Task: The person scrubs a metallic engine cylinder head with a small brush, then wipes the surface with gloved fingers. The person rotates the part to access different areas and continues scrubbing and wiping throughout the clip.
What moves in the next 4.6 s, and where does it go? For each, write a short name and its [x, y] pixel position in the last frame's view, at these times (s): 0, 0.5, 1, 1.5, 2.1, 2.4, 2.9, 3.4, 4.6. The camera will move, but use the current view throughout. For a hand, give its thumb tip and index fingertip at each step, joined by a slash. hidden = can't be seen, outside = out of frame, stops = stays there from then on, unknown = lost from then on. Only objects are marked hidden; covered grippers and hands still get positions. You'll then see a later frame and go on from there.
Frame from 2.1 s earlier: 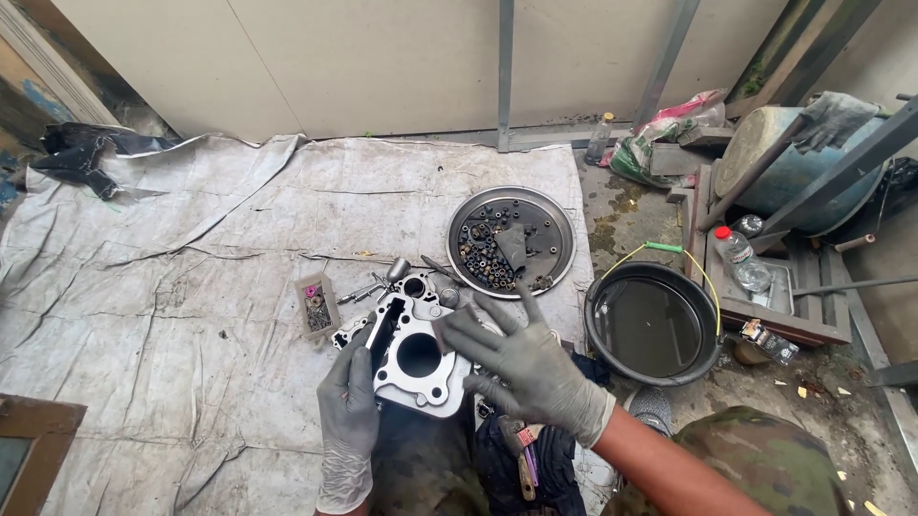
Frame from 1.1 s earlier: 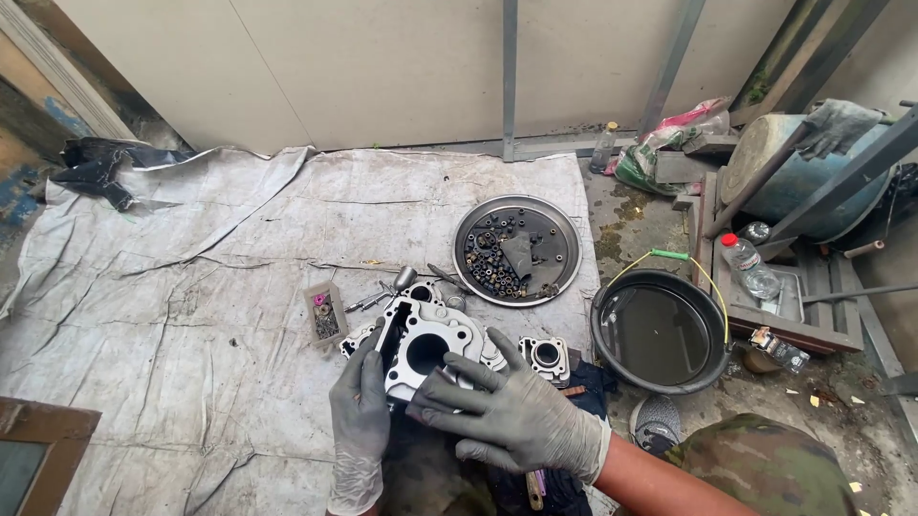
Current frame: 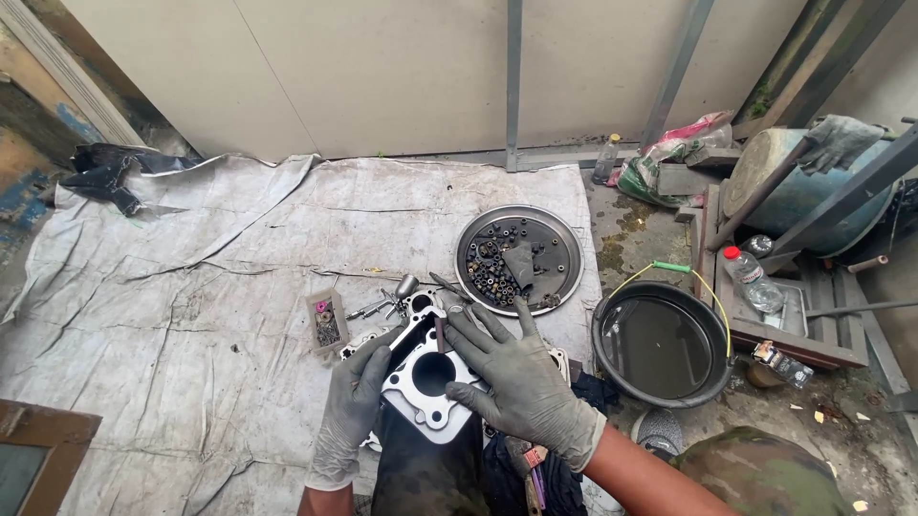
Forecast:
small folded sandpaper piece: [448, 333] [447, 348] [437, 383] [435, 339] [449, 353] [439, 364] [414, 425] [460, 345] [444, 410]
left hand: [386, 351]/[403, 337] [381, 356]/[400, 338] [377, 354]/[396, 332] [387, 354]/[402, 335] [369, 355]/[383, 336] [367, 358]/[379, 337] [367, 360]/[381, 339] [369, 363]/[381, 340] [364, 364]/[372, 340]
right hand: [443, 397]/[437, 328] [450, 417]/[436, 343] [447, 446]/[432, 372] [441, 412]/[432, 340] [451, 434]/[426, 355] [448, 445]/[425, 374] [441, 475]/[416, 408] [466, 404]/[453, 355] [466, 418]/[452, 405]

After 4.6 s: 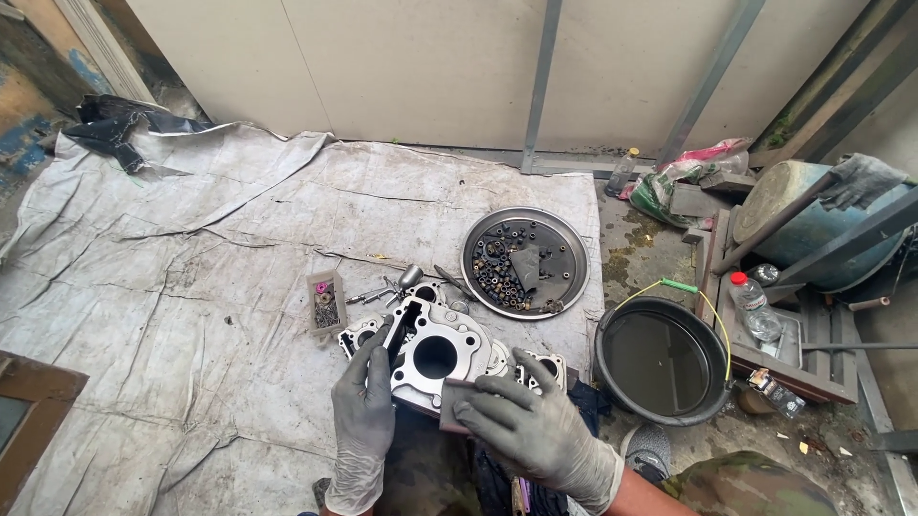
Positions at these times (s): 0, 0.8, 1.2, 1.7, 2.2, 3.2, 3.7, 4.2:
silver engine cylinder block: [433, 358] [429, 360] [427, 365] [429, 366] [439, 369] [453, 382] [435, 360] [435, 355]
small folded sandpaper piece: [458, 406] [471, 362] [479, 353] [442, 385] [478, 340] [462, 316] [481, 345] [479, 336]
left hand: [379, 351]/[386, 328] [371, 353]/[380, 328] [371, 356]/[379, 331] [375, 358]/[386, 333] [383, 357]/[394, 333] [403, 356]/[419, 336] [379, 356]/[383, 328] [409, 348]/[377, 290]
right hand: [479, 416]/[467, 402] [475, 415]/[458, 374] [473, 425]/[466, 362] [451, 458]/[432, 388] [475, 406]/[462, 338] [449, 402]/[441, 318] [478, 385]/[471, 345] [486, 369]/[473, 342]

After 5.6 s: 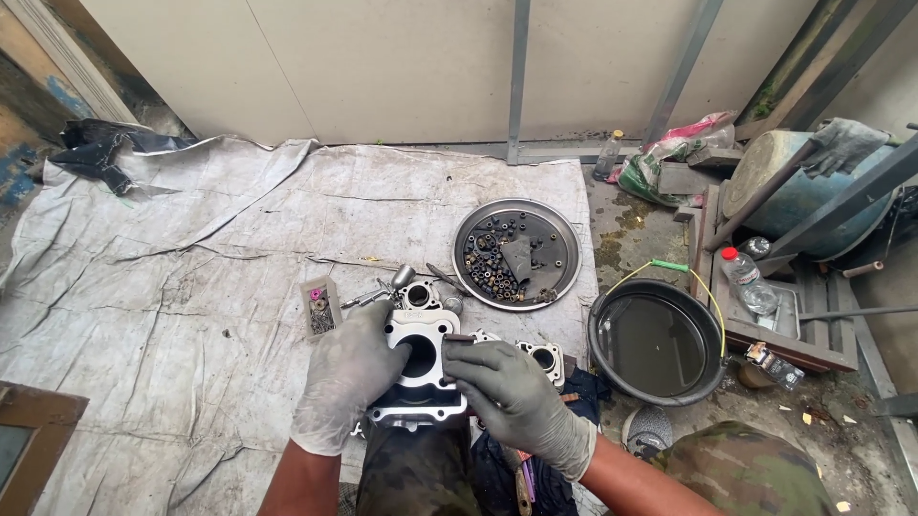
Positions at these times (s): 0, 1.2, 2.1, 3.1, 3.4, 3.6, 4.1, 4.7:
silver engine cylinder block: [419, 364] [399, 374] [408, 371] stops
small folded sandpaper piece: [458, 354] [435, 378] [433, 360] [421, 394] [424, 391] [446, 334] [423, 391] [420, 398]
right hand: [454, 384]/[444, 365] [445, 418]/[424, 378] [444, 419]/[414, 360] [445, 453]/[404, 401] [449, 448]/[408, 394] [457, 403]/[424, 349] [449, 452]/[410, 395] [446, 458]/[406, 401]

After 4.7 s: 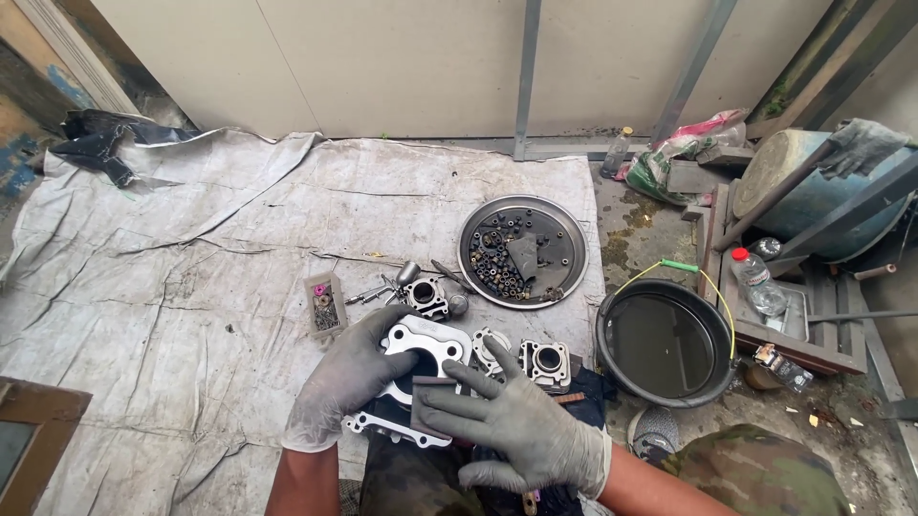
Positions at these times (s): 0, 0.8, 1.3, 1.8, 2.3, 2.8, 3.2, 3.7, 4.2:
silver engine cylinder block: [416, 377] [418, 376] [418, 377] [418, 376] [422, 367] [420, 370] [422, 368] [434, 362] [439, 361]
small folded sandpaper piece: [432, 400] [463, 335] [430, 401] [455, 348] [445, 362] [445, 367] [444, 373] [463, 340] [453, 365]
left hand: [414, 356]/[410, 304] [414, 356]/[410, 305] [415, 357]/[414, 307] [416, 355]/[410, 304] [420, 350]/[414, 304] [414, 350]/[416, 305] [418, 346]/[416, 309] [422, 345]/[413, 301] [426, 340]/[410, 299]
right hand: [459, 462]/[418, 403] [472, 410]/[435, 353] [458, 468]/[418, 407] [468, 425]/[433, 367] [463, 429]/[427, 375] [465, 432]/[426, 375] [454, 439]/[425, 374] [427, 402]/[454, 324] [412, 413]/[447, 341]

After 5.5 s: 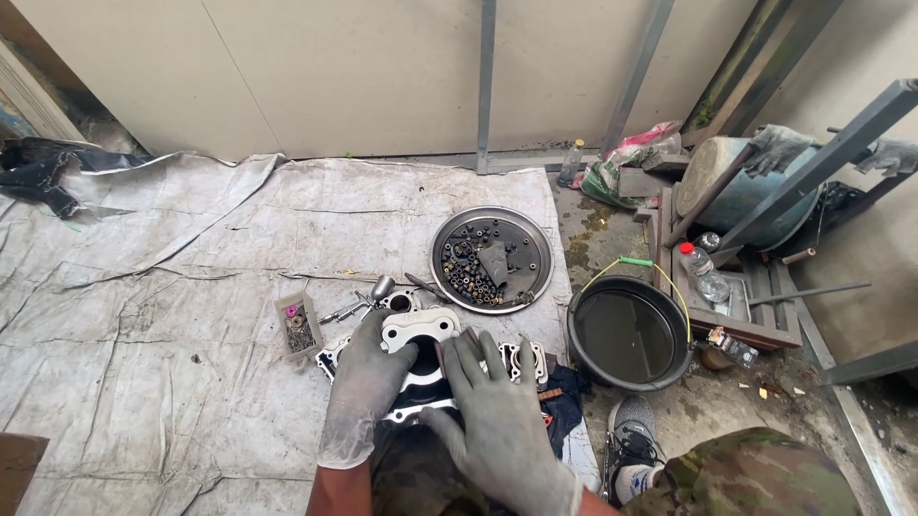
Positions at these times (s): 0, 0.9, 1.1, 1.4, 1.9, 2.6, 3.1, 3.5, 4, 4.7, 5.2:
small folded sandpaper piece: [449, 357] [436, 354] [440, 345] [446, 376] [447, 365] [437, 322] [440, 325] [445, 324] [446, 342] [440, 328] [443, 319]
right hand: [416, 407]/[440, 338] [411, 413]/[429, 340] [423, 392]/[425, 333] [440, 407]/[432, 380] [463, 409]/[443, 381] [409, 379]/[425, 310] [409, 376]/[429, 310] [413, 379]/[432, 316] [409, 400]/[433, 325] [402, 380]/[423, 311] [407, 370]/[432, 307]

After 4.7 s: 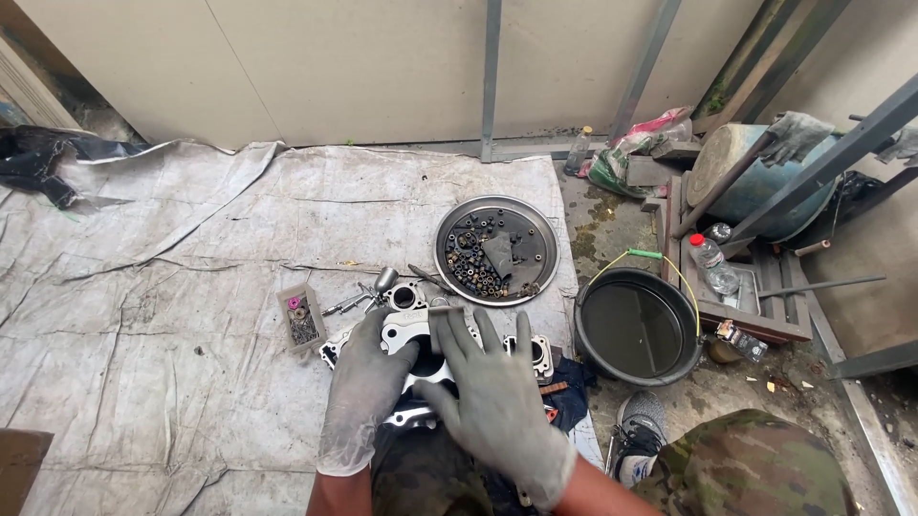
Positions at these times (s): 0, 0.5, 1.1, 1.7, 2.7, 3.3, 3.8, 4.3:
small folded sandpaper piece: [446, 327] [449, 318] [444, 351] [436, 319] [451, 343] [452, 374] [448, 349] [441, 335]
right hand: [407, 381]/[429, 310] [413, 371]/[438, 305] [405, 412]/[433, 339] [402, 380]/[425, 310] [410, 398]/[438, 325] [416, 430]/[438, 361] [399, 412]/[433, 335] [400, 402]/[426, 329]

